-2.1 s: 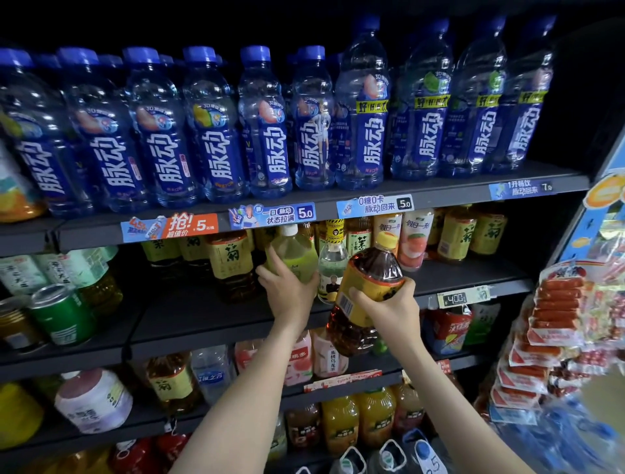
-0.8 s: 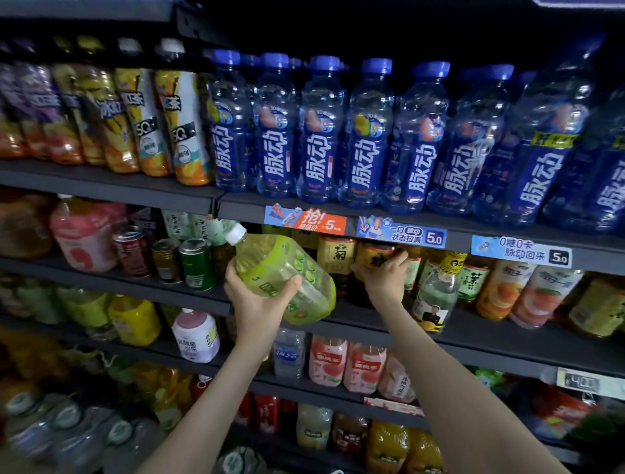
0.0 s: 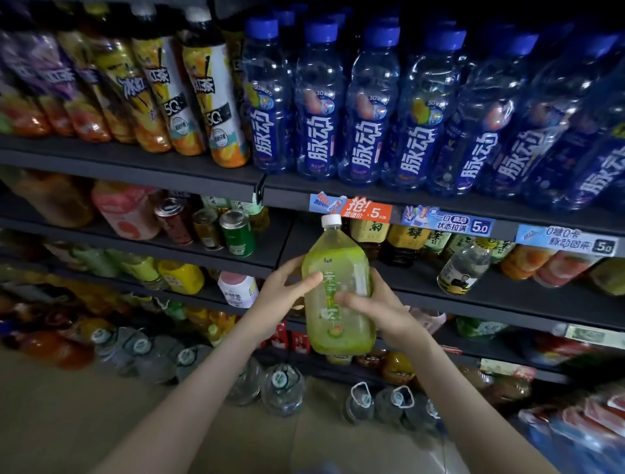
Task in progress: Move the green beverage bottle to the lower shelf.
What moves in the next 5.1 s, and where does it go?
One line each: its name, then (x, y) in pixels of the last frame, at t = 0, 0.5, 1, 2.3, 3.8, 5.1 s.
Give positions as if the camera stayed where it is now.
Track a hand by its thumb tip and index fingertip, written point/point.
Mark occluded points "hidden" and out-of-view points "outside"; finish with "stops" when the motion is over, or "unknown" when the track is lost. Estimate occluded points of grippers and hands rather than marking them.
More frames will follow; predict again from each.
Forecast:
large green beverage bottle with white cap: (337, 291) (320, 337) (289, 367) outside outside hidden
left hand: (324, 273)/(318, 257) (313, 311)/(312, 312) (279, 343)/(278, 332) outside outside outside
right hand: (335, 300)/(344, 269) (322, 334)/(315, 309) (285, 359)/(284, 323) outside outside/(0, 171) outside

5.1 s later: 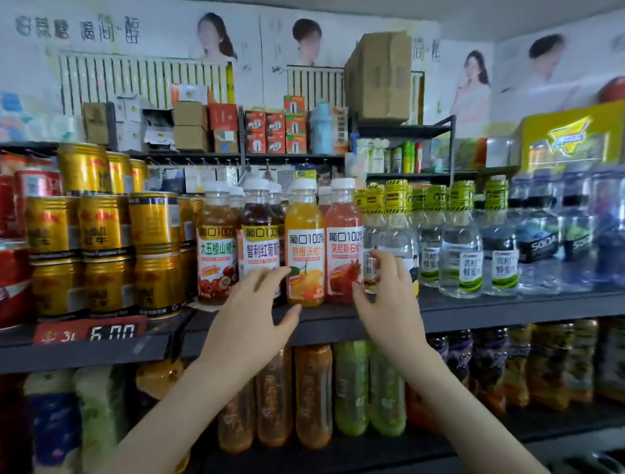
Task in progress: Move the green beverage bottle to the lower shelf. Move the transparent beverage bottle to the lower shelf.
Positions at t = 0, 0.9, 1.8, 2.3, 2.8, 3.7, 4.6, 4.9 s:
left hand: (302, 299)/(293, 257) outside outside outside outside outside outside outside
right hand: (355, 281)/(367, 251) outside outside outside outside outside outside outside

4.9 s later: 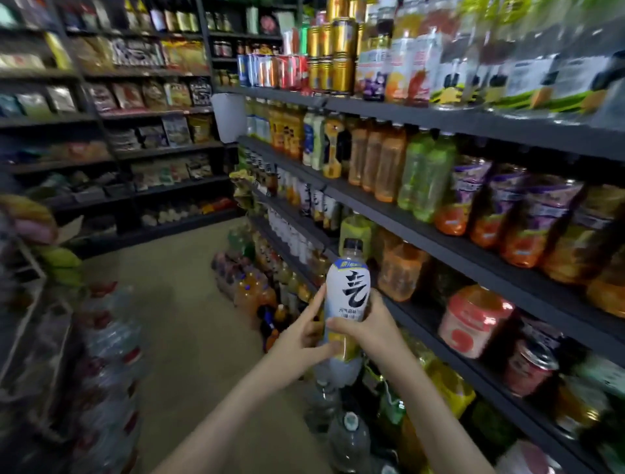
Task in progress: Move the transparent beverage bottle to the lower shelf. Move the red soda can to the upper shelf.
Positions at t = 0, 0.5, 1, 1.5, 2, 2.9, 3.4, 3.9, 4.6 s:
clear sparkling water bottle with white label and black cap: (347, 309) (222, 214) (235, 178) (244, 178) (260, 171) (274, 177) stops
left hand: (346, 345)/(325, 284) (218, 236)/(212, 204) (227, 194)/(229, 169) (237, 188)/(240, 168) (244, 175)/(242, 155) (261, 185)/(265, 165) (262, 179)/(263, 161) (254, 182)/(264, 174) (272, 197)/(285, 191)
right hand: (328, 323)/(348, 291) (209, 225)/(216, 210) (227, 189)/(232, 182) (234, 185)/(246, 180) (257, 173)/(267, 172) (270, 180)/(280, 179) (274, 181)/(283, 178) (264, 183)/(271, 182) (283, 197)/(293, 197)

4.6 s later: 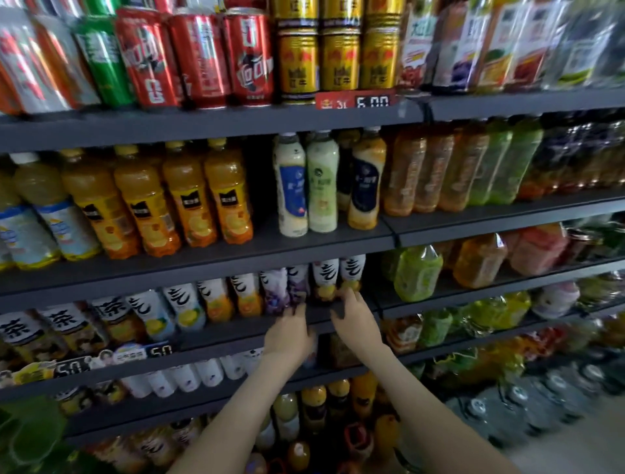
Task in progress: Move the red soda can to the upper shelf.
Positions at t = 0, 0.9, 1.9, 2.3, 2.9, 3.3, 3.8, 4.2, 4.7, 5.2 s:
red cola can: (578, 244) (578, 244) (578, 244) (578, 244) (601, 246) (605, 242) (533, 223) (393, 141) outside outside
left hand: (311, 326)/(302, 298) (442, 287)/(430, 269) (578, 274)/(563, 256) (590, 241)/(561, 226) outside/(593, 234) outside/(596, 216) (585, 244)/(547, 208) (440, 165)/(402, 126) (226, 22)/outside outside
right hand: (332, 307)/(337, 292) (470, 272)/(473, 261) (601, 277)/(602, 272) outside/(623, 256) (618, 260)/(604, 242) (622, 251)/(597, 229) (571, 229)/(540, 209) (417, 150)/(399, 117) outside outside

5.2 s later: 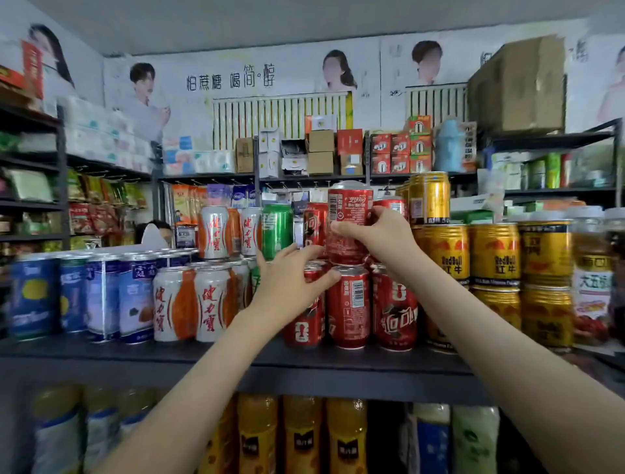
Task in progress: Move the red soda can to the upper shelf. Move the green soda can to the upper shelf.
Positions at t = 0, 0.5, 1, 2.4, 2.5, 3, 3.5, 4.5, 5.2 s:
left hand: (342, 267)/(323, 241) (346, 265)/(324, 239) (342, 269)/(322, 233) outside outside outside outside outside outside/(552, 460)
right hand: (330, 224)/(343, 219) (325, 243)/(346, 224) (341, 246)/(366, 213) outside outside outside outside outside outside/(562, 436)

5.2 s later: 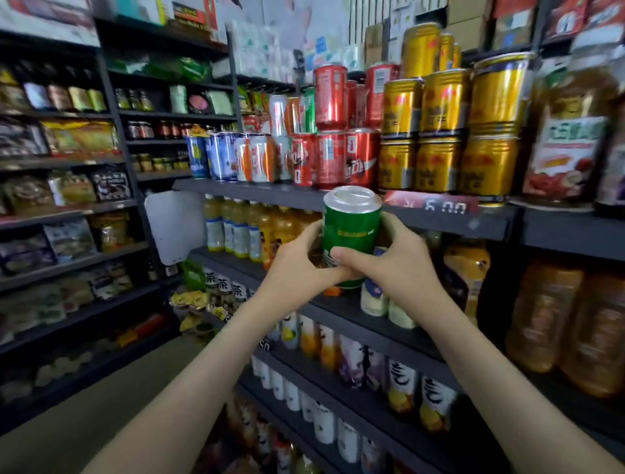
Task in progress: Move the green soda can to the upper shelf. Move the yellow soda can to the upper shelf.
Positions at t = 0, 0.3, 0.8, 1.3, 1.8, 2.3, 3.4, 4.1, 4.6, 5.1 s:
green soda can: (350, 236) (272, 190) (267, 160) (279, 159) stops
left hand: (361, 268)/(346, 224) (271, 213)/(263, 178) (262, 170)/(262, 148) (275, 171)/(269, 148) (269, 179)/(265, 150) (342, 338)/(356, 310) outside unknown
right hand: (330, 252)/(354, 212) (251, 201)/(268, 178) (253, 164)/(271, 136) (274, 168)/(280, 135) (277, 176)/(278, 148) (351, 336)/(365, 315) unknown

